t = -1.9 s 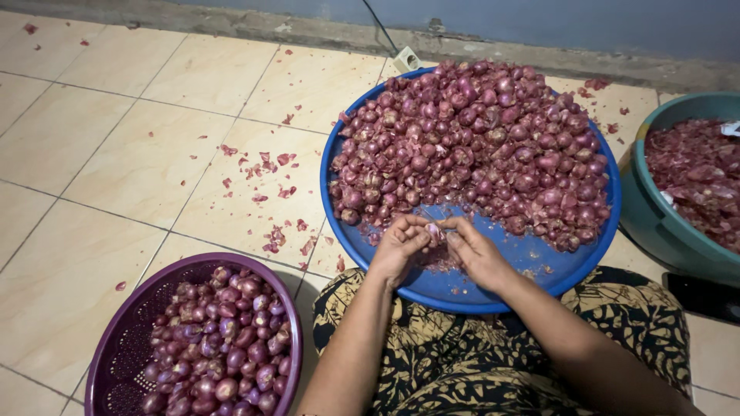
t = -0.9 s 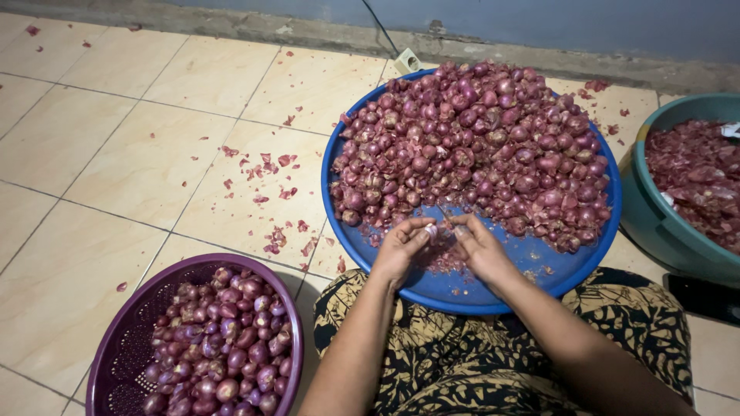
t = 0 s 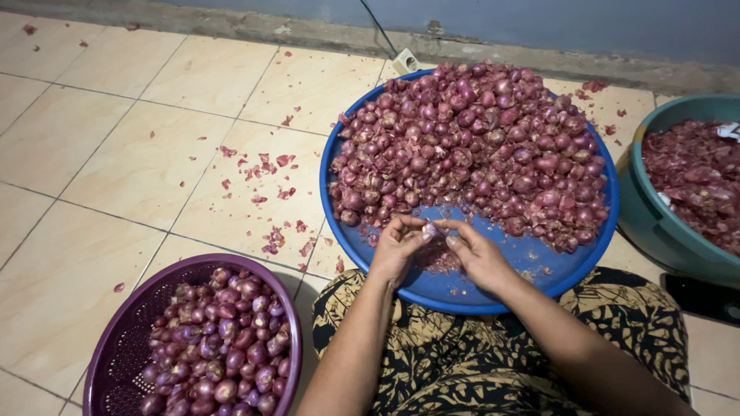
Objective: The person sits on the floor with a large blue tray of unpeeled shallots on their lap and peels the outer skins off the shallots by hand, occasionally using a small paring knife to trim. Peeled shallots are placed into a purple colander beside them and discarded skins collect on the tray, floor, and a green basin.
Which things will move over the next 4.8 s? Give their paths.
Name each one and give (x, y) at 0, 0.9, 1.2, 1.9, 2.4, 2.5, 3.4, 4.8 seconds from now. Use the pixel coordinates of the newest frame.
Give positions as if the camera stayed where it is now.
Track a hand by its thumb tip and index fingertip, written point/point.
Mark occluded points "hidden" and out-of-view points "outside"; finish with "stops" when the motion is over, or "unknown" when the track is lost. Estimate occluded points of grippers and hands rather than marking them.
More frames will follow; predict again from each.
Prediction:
small paring knife with green handle: hidden hidden (446, 219) (423, 220) hidden hidden hidden hidden
left hand: (425, 235)/(421, 221) (423, 234)/(422, 225) (422, 233)/(421, 222) (400, 219)/(401, 218) (426, 230)/(427, 226) (425, 229)/(427, 224) (436, 240)/(431, 233) (431, 238)/(428, 230)
right hand: (450, 243)/(442, 226) (447, 244)/(438, 229) (458, 234)/(449, 226) (424, 234)/(431, 229) (437, 216)/(432, 218) (444, 221)/(436, 214) (447, 229)/(444, 222) (453, 243)/(443, 230)

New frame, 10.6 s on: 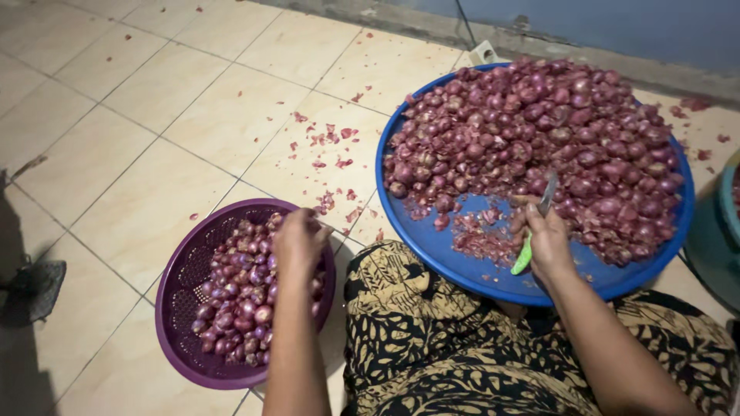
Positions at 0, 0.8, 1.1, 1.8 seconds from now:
small paring knife with green handle: (535, 225) (507, 214) (511, 210) hidden
left hand: (338, 227)/(323, 210) (467, 219)/(474, 212) (474, 225)/(478, 212) (470, 230)/(468, 211)
right hand: (530, 208)/(517, 200) (488, 230)/(490, 210) (495, 224)/(490, 211) (497, 236)/(488, 216)

